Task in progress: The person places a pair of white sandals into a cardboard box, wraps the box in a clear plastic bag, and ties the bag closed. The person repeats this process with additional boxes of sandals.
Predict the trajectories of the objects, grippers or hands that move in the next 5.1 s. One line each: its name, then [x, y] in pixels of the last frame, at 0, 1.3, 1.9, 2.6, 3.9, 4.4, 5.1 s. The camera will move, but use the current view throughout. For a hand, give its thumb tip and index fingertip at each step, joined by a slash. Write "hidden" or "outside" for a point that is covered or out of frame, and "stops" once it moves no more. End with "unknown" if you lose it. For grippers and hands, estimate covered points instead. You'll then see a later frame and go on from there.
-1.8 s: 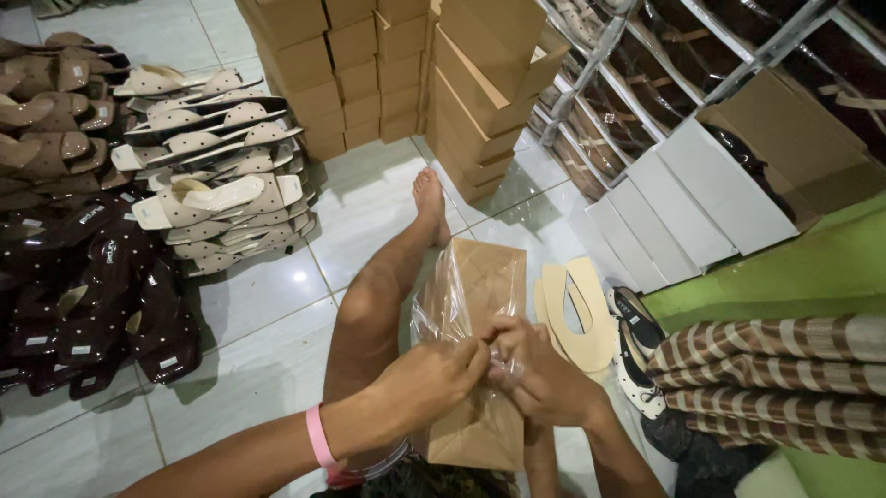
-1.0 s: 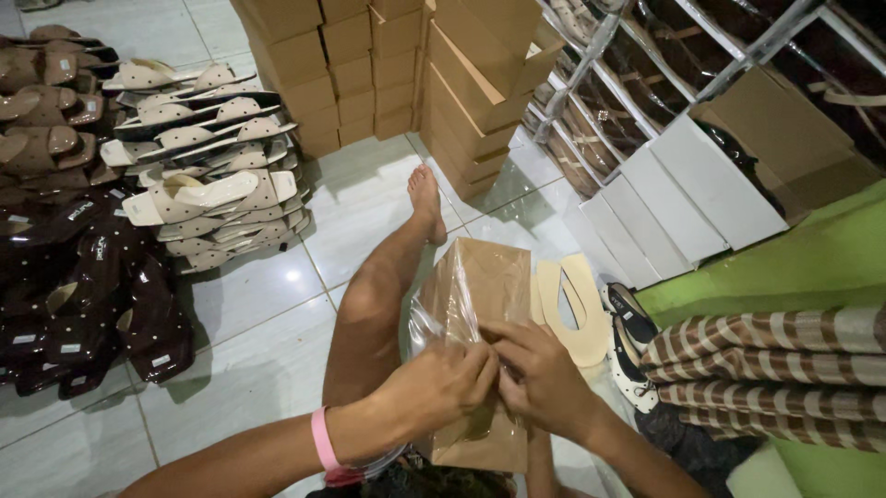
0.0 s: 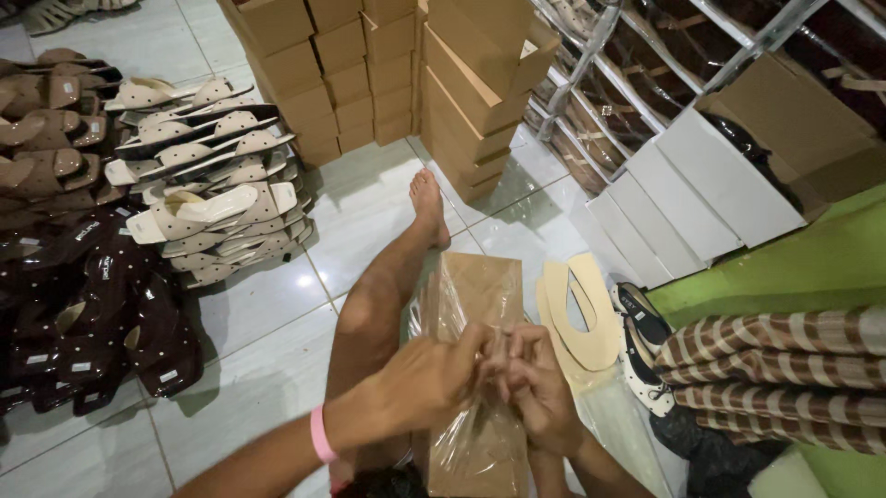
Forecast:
plastic-wrapped bundle of brown shoeboxes: [475, 371] [482, 375] [469, 368] [457, 378] [289, 425] outside hidden
left hand: [482, 371]/[478, 339] [491, 393]/[509, 376] [464, 392]/[470, 367] [451, 401]/[454, 382] outside/[116, 480] outside [323, 461]/[308, 435]
right hand: [508, 377]/[494, 388] [516, 372]/[517, 369] [486, 388]/[488, 367] [462, 399]/[465, 384] [399, 355]/[399, 355] outside [468, 315]/[489, 283]

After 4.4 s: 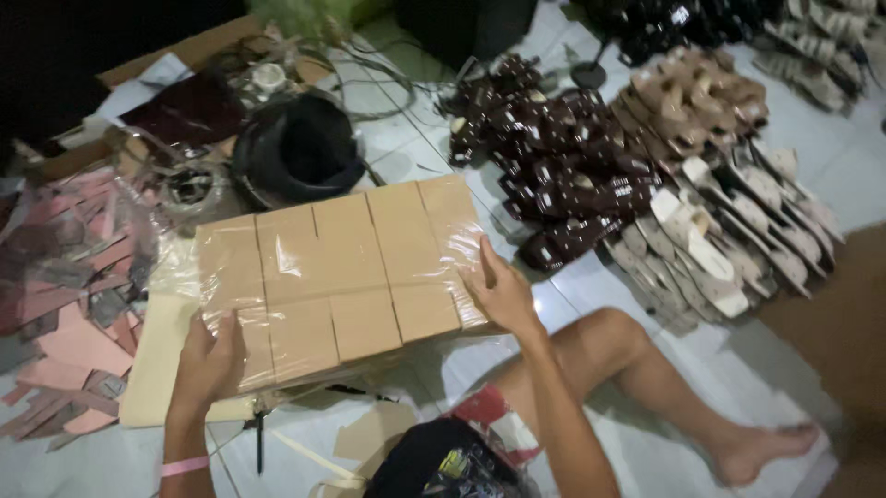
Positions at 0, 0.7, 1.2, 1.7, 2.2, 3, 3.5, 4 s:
left hand: [228, 316]/[207, 305] [614, 470]/[638, 452] outside outside outside outside outside outside
right hand: [463, 276]/[487, 235] outside outside outside outside outside outside outside

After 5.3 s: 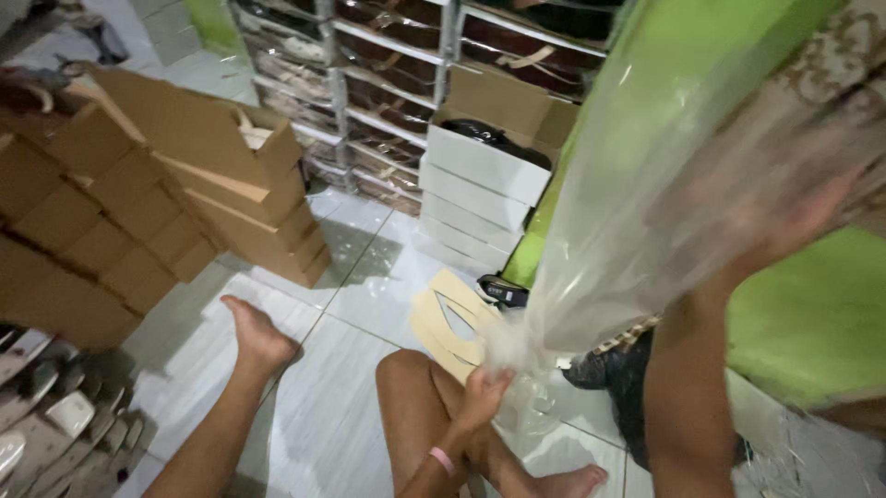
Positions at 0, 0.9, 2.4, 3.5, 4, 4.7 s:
single clear plastic bag: [651, 221] [406, 362] [369, 399] [297, 421] [326, 412] [336, 393]
left hand: [514, 376]/[511, 362] [340, 419]/[348, 407] [226, 418]/[243, 400] [156, 449]/[143, 394] [135, 462]/[113, 435] [206, 425]/[185, 399]
right hand: [691, 182]/[676, 184] [399, 269]/[400, 279] [301, 396]/[266, 358] [218, 407]/[204, 381] [318, 325]/[308, 329] [325, 299]/[315, 305]

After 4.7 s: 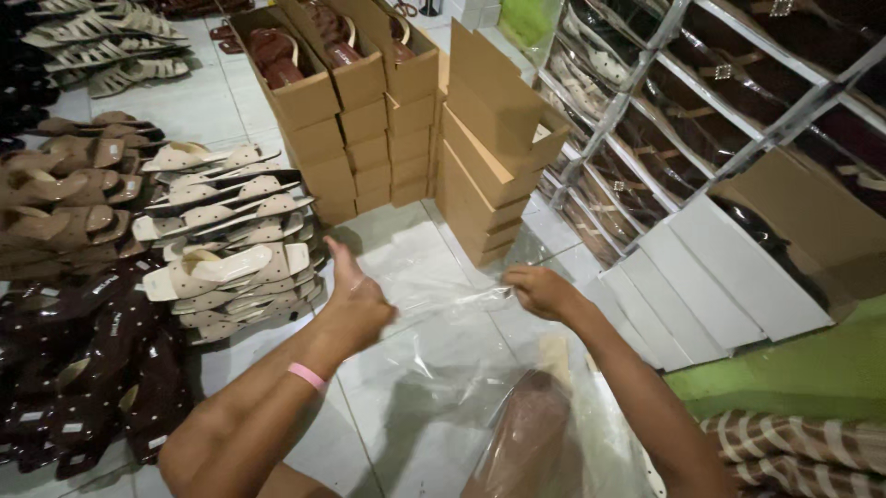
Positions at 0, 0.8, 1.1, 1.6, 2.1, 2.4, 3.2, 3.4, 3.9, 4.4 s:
stack of brown shoeboxes with white sandals: [496, 166] [492, 175] [479, 190] [434, 226] [427, 248] [429, 289] [422, 304] [422, 304] [421, 309] [426, 298]
single clear plastic bag: [457, 367] [408, 429] stops
left hand: [383, 331]/[378, 300] [336, 226]/[351, 237] [329, 225]/[347, 237] [322, 226]/[352, 234] [384, 319]/[358, 293] [374, 351]/[355, 310] [356, 305]/[342, 262] [359, 300]/[346, 269] [352, 288]/[345, 277] [329, 291]/[320, 251]
right hand: [517, 293]/[506, 292] [462, 253]/[500, 235] [448, 283]/[476, 261] [461, 276]/[460, 263] [450, 308]/[455, 284] [451, 377]/[456, 344] [496, 295]/[521, 255] [504, 291]/[524, 256] [505, 295]/[501, 287] [528, 300]/[529, 272]

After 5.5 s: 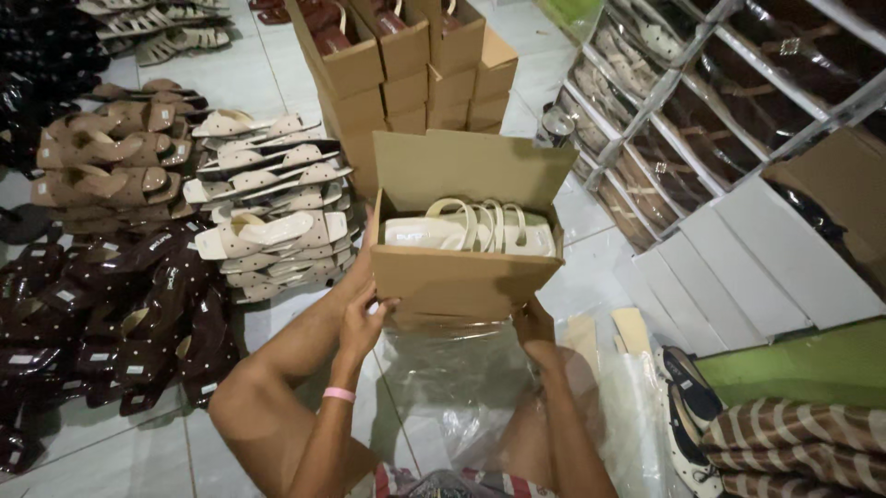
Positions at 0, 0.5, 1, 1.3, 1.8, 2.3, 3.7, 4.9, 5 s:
single clear plastic bag: [457, 387] [457, 387] [457, 387] [457, 387] [457, 387] [457, 387] [483, 376] [477, 302] [473, 296]
left hand: [396, 300]/[390, 277] [387, 302]/[388, 283] [389, 300]/[383, 275] [384, 286]/[365, 253] [386, 273]/[369, 245] [394, 239]/[359, 196] [386, 350]/[386, 345] [379, 187]/[375, 198] [379, 204]/[376, 211]
right hand: [515, 307]/[520, 291] [513, 303]/[519, 286] [511, 303]/[519, 285] [534, 292]/[550, 260] [532, 278]/[538, 260] [531, 247]/[531, 238] [533, 326]/[556, 316] [546, 198]/[532, 199] [543, 203]/[530, 209]

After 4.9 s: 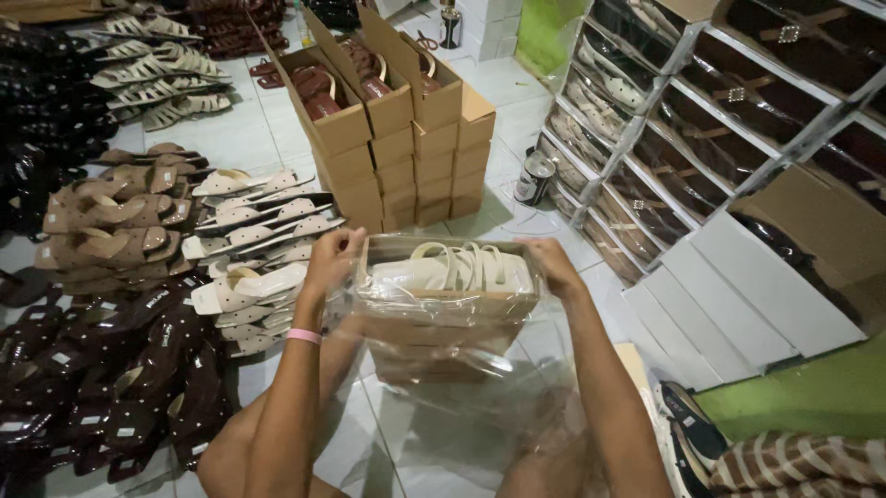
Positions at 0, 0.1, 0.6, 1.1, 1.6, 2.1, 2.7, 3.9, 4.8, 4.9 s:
single clear plastic bag: [457, 346] [454, 339] [451, 346] [446, 357] [413, 234] [431, 309] [444, 258] [458, 327] [446, 270] [445, 262]
left hand: [362, 238]/[359, 248] [363, 253]/[360, 261] [344, 291]/[338, 286] [301, 296]/[303, 273] [360, 310]/[343, 284] [369, 343]/[316, 311] [340, 192]/[300, 149] [364, 285]/[379, 274] [377, 338]/[378, 334] [372, 343]/[374, 336]
right hand: [521, 242]/[508, 243] [520, 246]/[508, 252] [525, 293]/[530, 275] [554, 264]/[555, 271] [533, 299]/[511, 283] [518, 333]/[515, 315] [504, 336]/[498, 334] [558, 270]/[619, 251] [483, 338]/[500, 322] [482, 340]/[500, 323]

